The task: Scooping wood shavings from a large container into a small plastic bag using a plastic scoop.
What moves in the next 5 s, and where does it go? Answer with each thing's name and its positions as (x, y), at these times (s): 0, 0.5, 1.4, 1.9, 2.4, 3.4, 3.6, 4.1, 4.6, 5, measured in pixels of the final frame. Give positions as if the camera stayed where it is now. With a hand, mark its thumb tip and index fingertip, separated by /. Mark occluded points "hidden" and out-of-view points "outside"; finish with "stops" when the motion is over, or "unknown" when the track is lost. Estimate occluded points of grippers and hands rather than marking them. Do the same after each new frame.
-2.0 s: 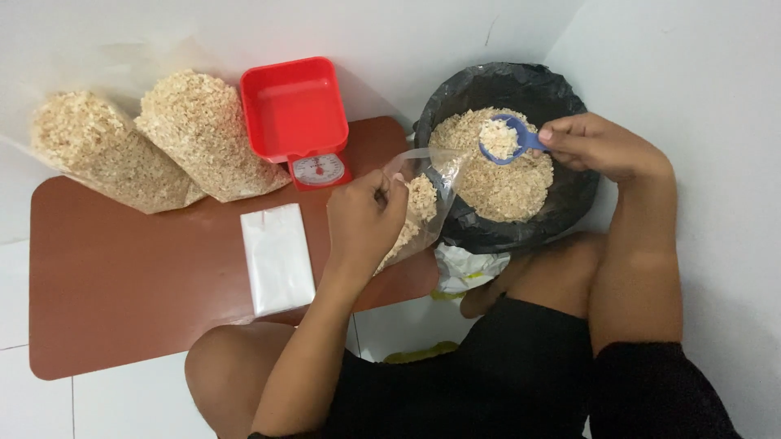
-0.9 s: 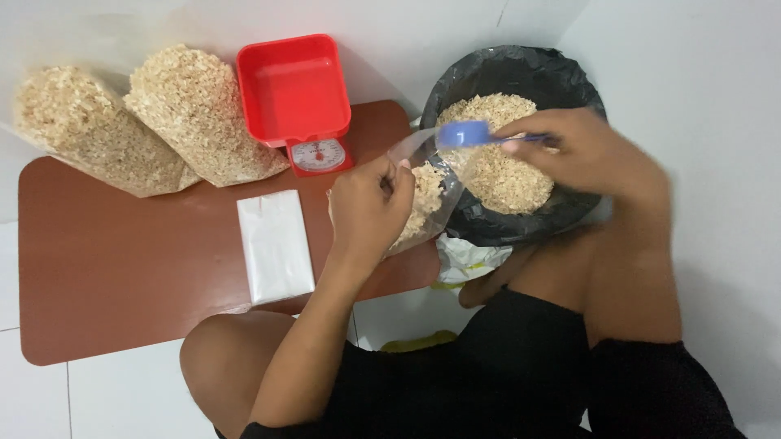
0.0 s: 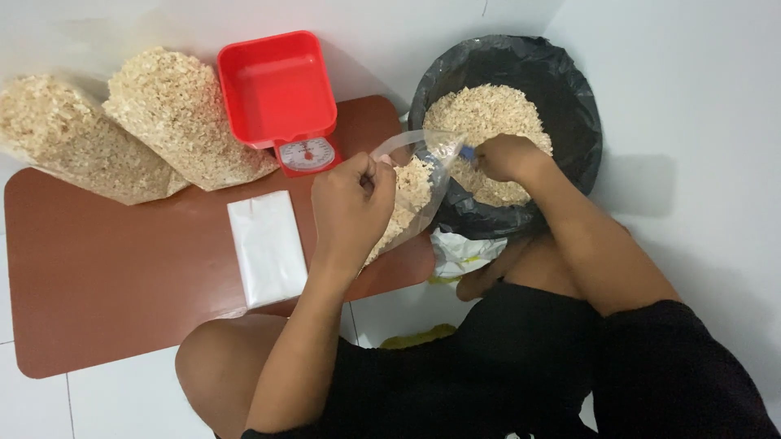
blue plastic scoop: (467, 152) (491, 139) (474, 146) (446, 160) (420, 163) (487, 140) (488, 116) (487, 145) (491, 137) (490, 133)
left hand: (384, 162)/(377, 196) (384, 166)/(377, 199) (393, 158)/(391, 192) (395, 156)/(389, 198) (392, 160)/(390, 201) (390, 158)/(381, 202) (387, 157)/(380, 204) (385, 160)/(376, 204) (387, 159)/(378, 204) (394, 159)/(391, 184)
right hand: (483, 163)/(482, 163) (515, 137)/(511, 149) (510, 135)/(511, 162) (481, 149)/(477, 172) (450, 164)/(438, 149) (512, 139)/(511, 140) (514, 126)/(513, 129) (514, 144)/(508, 154) (521, 133)/(510, 144) (528, 125)/(525, 147)

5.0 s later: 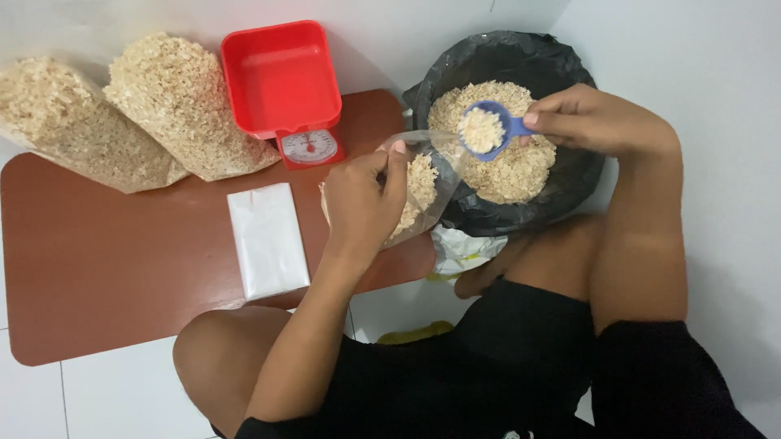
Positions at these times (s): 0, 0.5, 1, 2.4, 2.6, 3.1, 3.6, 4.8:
blue plastic scoop: (493, 129) (443, 165) (490, 130) (484, 145) (470, 156) (491, 139) (488, 135) (498, 120)
small clear plastic bag of shavings: (408, 189) (399, 190) (404, 188) (398, 202) (402, 199) (404, 201) (406, 200) (402, 206)
left hand: (398, 150)/(394, 175) (398, 151)/(395, 183) (390, 149)/(381, 191) (380, 153)/(371, 190) (391, 161)/(380, 195) (393, 157)/(380, 192) (398, 159)/(388, 193) (389, 180)/(399, 154)
right hand: (531, 121)/(527, 144) (479, 158)/(480, 167) (530, 140)/(513, 135) (505, 146)/(504, 147) (488, 159)/(486, 160) (517, 138)/(512, 152) (514, 135)/(509, 149) (531, 117)/(524, 139)

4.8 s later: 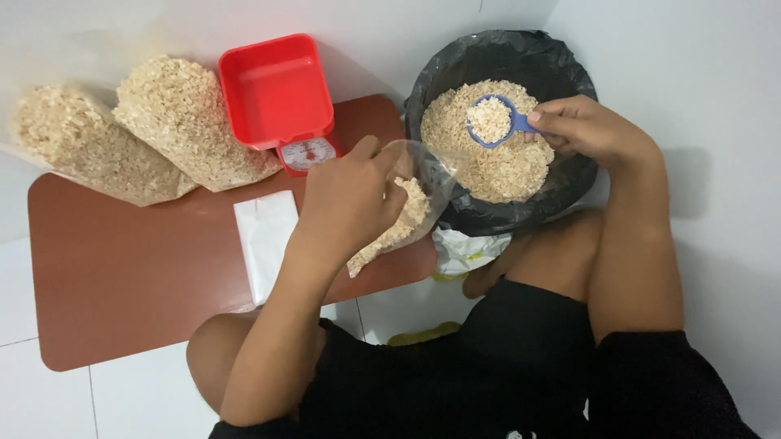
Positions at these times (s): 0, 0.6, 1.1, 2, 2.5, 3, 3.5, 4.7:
blue plastic scoop: (499, 121) (479, 137) (435, 149) (482, 172) (469, 144) (485, 130) (508, 104) (527, 179)
left hand: (387, 184)/(396, 159) (395, 185)/(401, 121) (398, 185)/(403, 127) (396, 184)/(401, 134) (396, 188)/(398, 153) (394, 185)/(399, 164) (389, 182)/(398, 123) (394, 188)/(401, 149)
right hand: (533, 116)/(527, 139) (521, 131)/(521, 156) (463, 157)/(465, 144) (502, 164)/(504, 167) (484, 144)/(479, 142) (514, 127)/(499, 136) (548, 102)/(542, 117) (551, 165)/(561, 168)

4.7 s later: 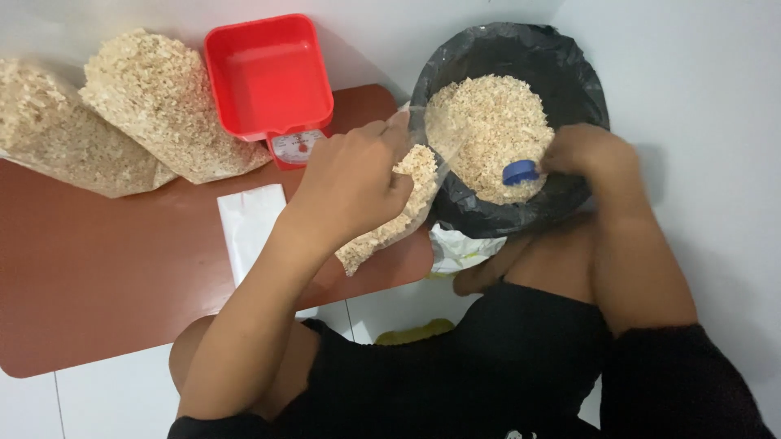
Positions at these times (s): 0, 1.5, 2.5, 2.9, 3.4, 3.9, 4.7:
blue plastic scoop: (522, 172) (508, 101) (508, 73) (480, 113) (474, 138) (488, 119) (440, 125)
left hand: (395, 180)/(401, 139) (389, 174)/(399, 117) (392, 177)/(397, 128) (389, 179)/(397, 132) (391, 181)/(398, 152) (392, 182)/(397, 136) (389, 177)/(396, 111)
right hand: (548, 159)/(556, 162) (536, 106)/(534, 123) (540, 96)/(529, 95) (497, 120)/(502, 117) (500, 141)/(498, 153) (516, 117)/(507, 132) (471, 140)/(461, 121)

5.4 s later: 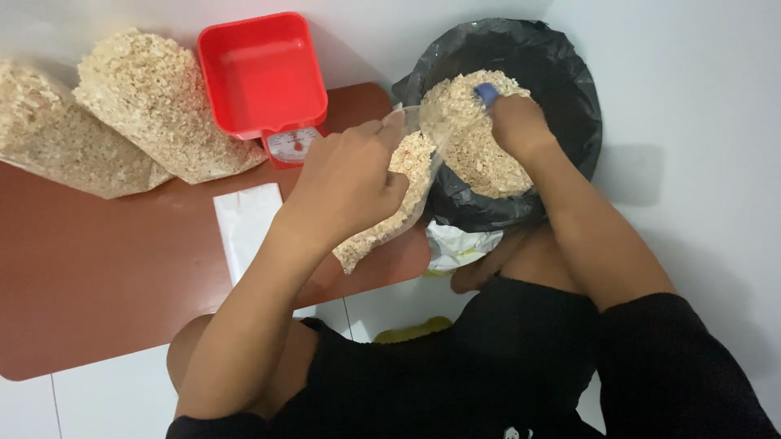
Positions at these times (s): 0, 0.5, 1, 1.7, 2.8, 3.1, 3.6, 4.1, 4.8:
blue plastic scoop: (487, 95) (480, 136) (485, 110) (497, 93) (422, 136) (456, 132) (499, 120) (465, 133) (490, 125)
left hand: (387, 178)/(394, 123) (384, 181)/(392, 126) (385, 181)/(391, 128) (381, 176)/(393, 113) (390, 179)/(395, 121) (388, 181)/(398, 129) (385, 183)/(390, 152) (381, 176)/(390, 132) (381, 180)/(386, 159)
right hand: (501, 114)/(503, 116) (501, 139)/(497, 144) (507, 107)/(507, 126) (529, 85)/(534, 109) (453, 138)/(451, 117) (502, 137)/(495, 134) (535, 110)/(524, 120) (489, 145)/(488, 143) (511, 118)/(517, 143)

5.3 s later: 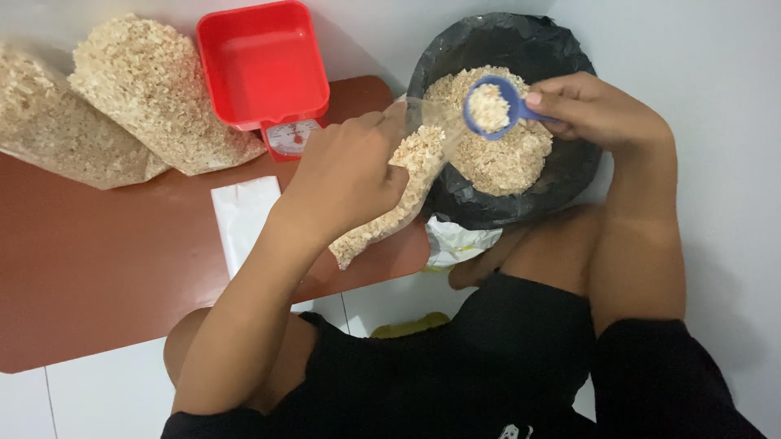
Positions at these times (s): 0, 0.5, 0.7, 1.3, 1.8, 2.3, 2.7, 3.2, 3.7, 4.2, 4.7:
blue plastic scoop: (500, 107) (424, 151) (425, 134) (506, 96) (499, 98) (469, 134) (485, 113) (490, 101) (424, 147) (493, 106) (481, 144)
left hand: (381, 169)/(399, 103) (386, 171)/(395, 109) (388, 168)/(398, 107) (381, 168)/(396, 109) (382, 171)/(396, 109) (385, 173)/(395, 127) (386, 174)/(394, 132) (384, 171)/(396, 104) (388, 172)/(397, 112) (380, 171)/(401, 109) (373, 168)/(386, 111)
right hand: (533, 98)/(530, 127) (452, 148)/(453, 145) (463, 145)/(459, 127) (541, 101)/(533, 107) (520, 103)/(525, 101) (496, 136)/(484, 137) (511, 113)/(505, 124) (525, 98)/(512, 108) (454, 149)/(450, 146) (532, 122)/(520, 108) (486, 124)/(489, 83)

